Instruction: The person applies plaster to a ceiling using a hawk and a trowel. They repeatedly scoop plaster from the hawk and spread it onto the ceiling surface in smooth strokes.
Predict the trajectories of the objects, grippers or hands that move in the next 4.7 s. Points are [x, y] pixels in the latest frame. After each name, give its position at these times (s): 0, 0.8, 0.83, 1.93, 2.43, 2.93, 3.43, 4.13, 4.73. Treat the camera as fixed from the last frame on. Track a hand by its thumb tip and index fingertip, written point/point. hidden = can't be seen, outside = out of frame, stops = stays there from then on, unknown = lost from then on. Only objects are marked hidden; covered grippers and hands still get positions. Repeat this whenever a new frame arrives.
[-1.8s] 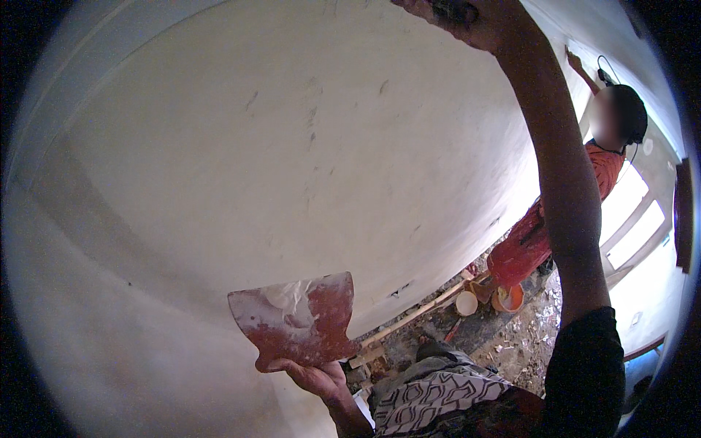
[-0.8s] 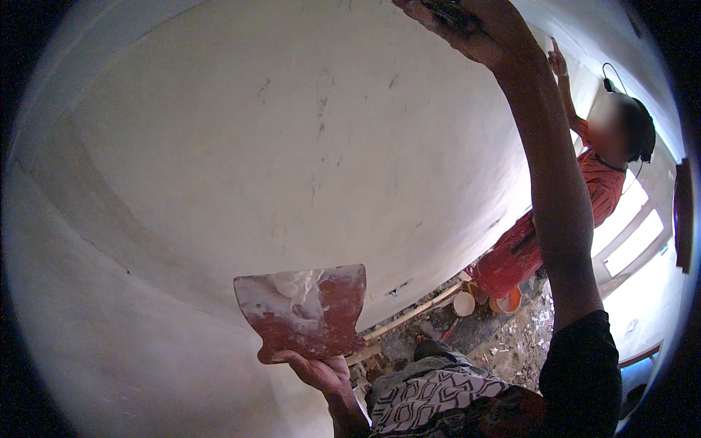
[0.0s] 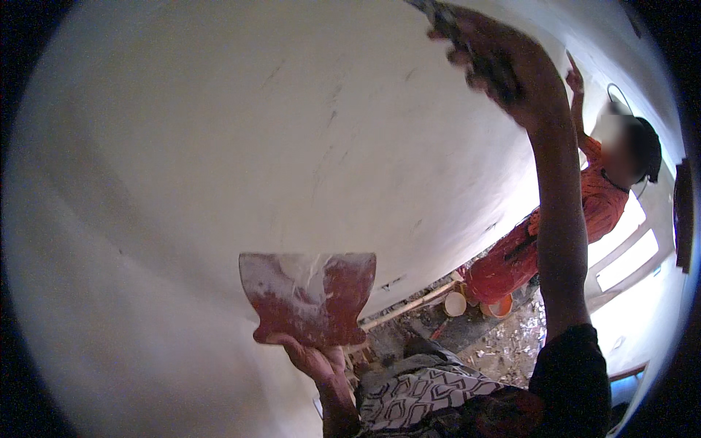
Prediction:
wide red plaster scraper (hawk): [308, 298] [337, 309] [336, 309] [342, 311] [321, 291] [305, 286] [306, 285] [317, 280] [323, 275]
metal putty knife with dark handle: [451, 28] [356, 272] [356, 272] [370, 281] [416, 243] [372, 267] [351, 274] [370, 255] [389, 254]
left hand: [272, 342]/[281, 304] [298, 324]/[305, 300] [298, 323]/[304, 300] [298, 315]/[309, 289] [283, 319]/[290, 292] [290, 328]/[285, 302] [316, 318]/[303, 300] [322, 306]/[323, 295] [301, 310]/[313, 288]
right hand: [472, 27]/[444, 25] [366, 295]/[361, 278] [367, 296]/[362, 279] [377, 296]/[374, 282] [436, 258]/[423, 240] [420, 293]/[380, 271] [401, 307]/[363, 277] [388, 250]/[370, 244] [411, 255]/[399, 244]

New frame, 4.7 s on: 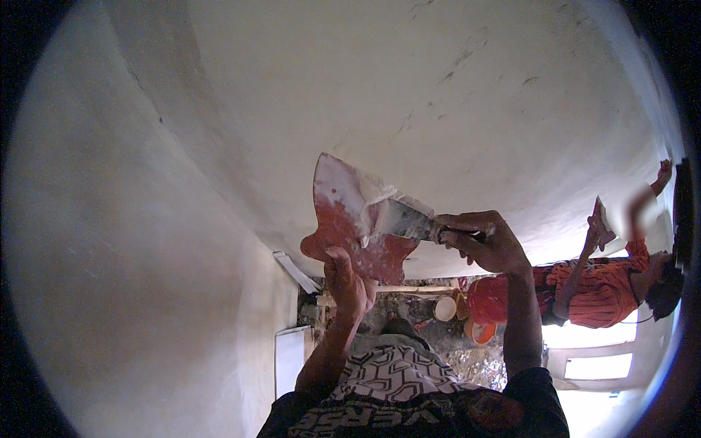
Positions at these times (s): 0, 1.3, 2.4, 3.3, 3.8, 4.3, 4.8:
wide red plaster scraper (hawk): [359, 222] [355, 219] [375, 214] stops
metal putty knife with dark handle: [429, 229] [427, 250] [542, 98] [570, 28] [579, 39] [587, 50] [600, 66]
left hand: [327, 248]/[343, 232] [330, 266]/[335, 236] [324, 242]/[343, 212] [328, 243]/[344, 213] stops
right hand: [449, 239]/[442, 224] [440, 257]/[433, 243] [542, 124]/[536, 101] [568, 38]/[565, 32] [605, 18]/[601, 25] [599, 40]/[587, 41] [610, 52]/[596, 50]

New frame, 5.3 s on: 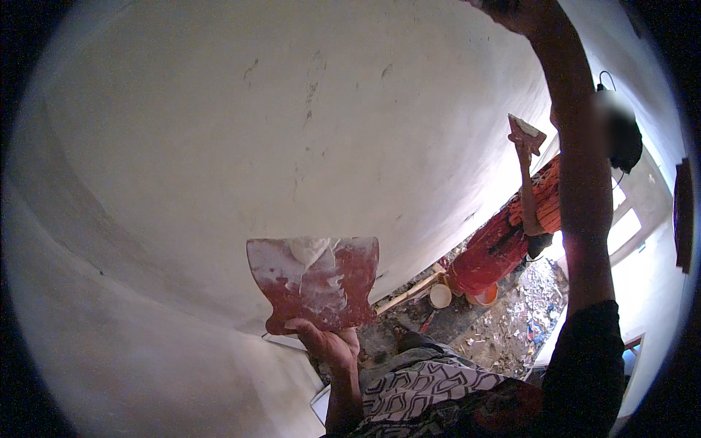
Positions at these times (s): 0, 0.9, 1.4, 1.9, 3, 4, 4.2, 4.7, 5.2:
wide red plaster scraper (hawk): [315, 284] [315, 284] [309, 289] [309, 288] [307, 291] stops
metal putty knife with dark handle: [483, 2] [499, 8] [508, 11] [438, 19] [394, 12] outside [413, 0] [440, 13] [469, 16]
left hand: [287, 328]/[292, 292] [287, 329]/[292, 294] [286, 334]/[286, 299] [288, 336]/[281, 302] [290, 341]/[279, 306] [287, 346]/[276, 313] unknown
right hand: outside outside outside [430, 30]/[439, 16] [380, 21]/[387, 8] outside outside [449, 2]/[444, 8] outside

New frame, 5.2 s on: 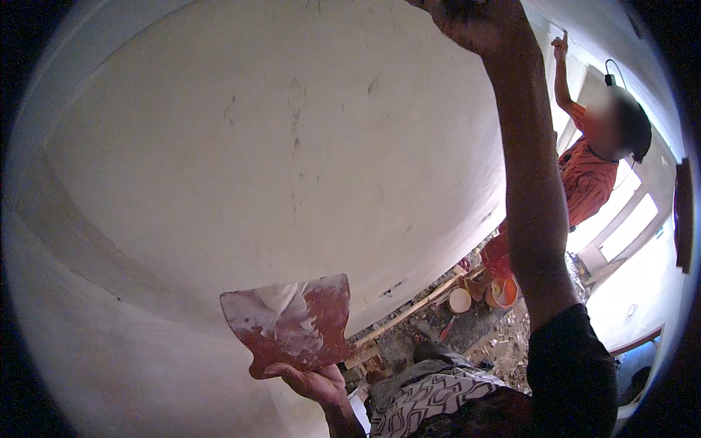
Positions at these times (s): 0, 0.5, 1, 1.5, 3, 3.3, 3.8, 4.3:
metal putty knife with dark handle: [452, 4] [436, 8] [421, 11] [409, 15] outside [407, 20] [461, 18] [402, 18]
right hand: outside outside outside [401, 14]/[397, 16] outside [408, 25]/[406, 14] [459, 19]/[456, 13] [397, 23]/[392, 14]

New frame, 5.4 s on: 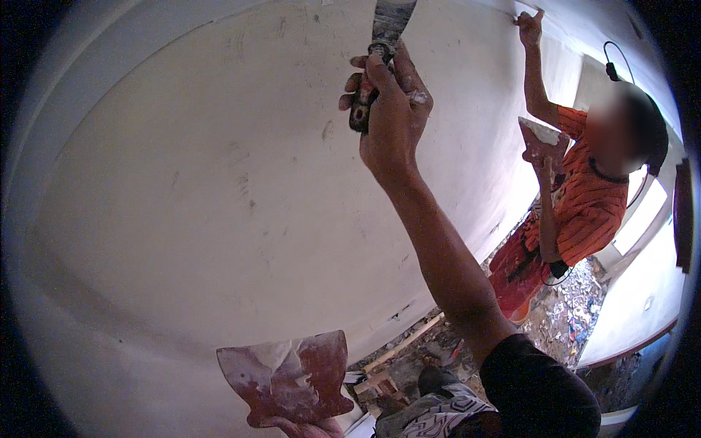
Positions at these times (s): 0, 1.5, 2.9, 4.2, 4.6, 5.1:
wide red plaster scraper (hawk): [288, 379] [334, 365] [310, 373] [303, 351] stops
metal putty knife with dark handle: [381, 50] [339, 330] [388, 304] [307, 335] [330, 300] [331, 316]
left hand: [266, 424]/[265, 390] [298, 389]/[303, 366] [285, 406]/[286, 381] [319, 377]/[312, 360] [319, 370]/[314, 355] [320, 373]/[305, 354]
right hand: [368, 61]/[368, 44] [348, 344]/[337, 337] [408, 309]/[389, 294] [346, 323]/[314, 331] [335, 295]/[327, 289] [337, 314]/[326, 307]

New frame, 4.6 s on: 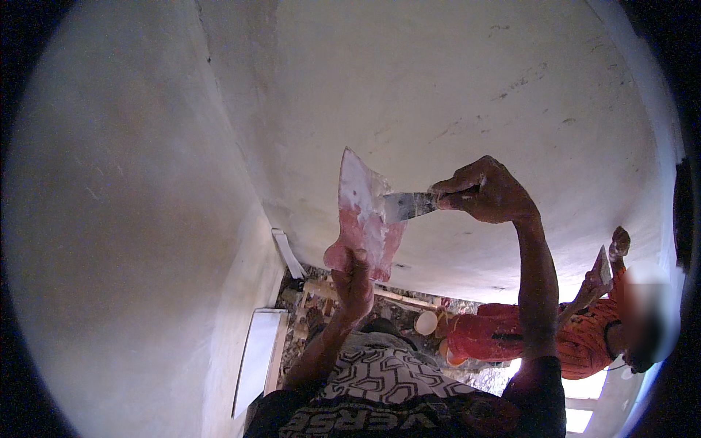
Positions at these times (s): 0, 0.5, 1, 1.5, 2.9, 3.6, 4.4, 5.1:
wide red plaster scraper (hawk): [366, 219] [356, 215] [359, 220] [356, 213] [351, 213] [349, 213] [352, 210] [364, 230]
metal putty knife with dark handle: [432, 201] [410, 215] [444, 195] [592, 79] [611, 78] [604, 72] [612, 68] [408, 205]
left hand: [357, 249]/[358, 232] [352, 252]/[345, 224] [325, 249]/[335, 222] [304, 239]/[323, 205] [297, 240]/[317, 208] [296, 241]/[314, 209] [297, 233]/[317, 201] [312, 223]/[333, 202]
right hand: [442, 202]/[437, 191] [418, 217]/[412, 204] [457, 202]/[445, 187] [598, 104]/[588, 87] [628, 101]/[612, 82] [632, 94]/[616, 86] [615, 81]/[606, 73] [394, 228]/[403, 208]

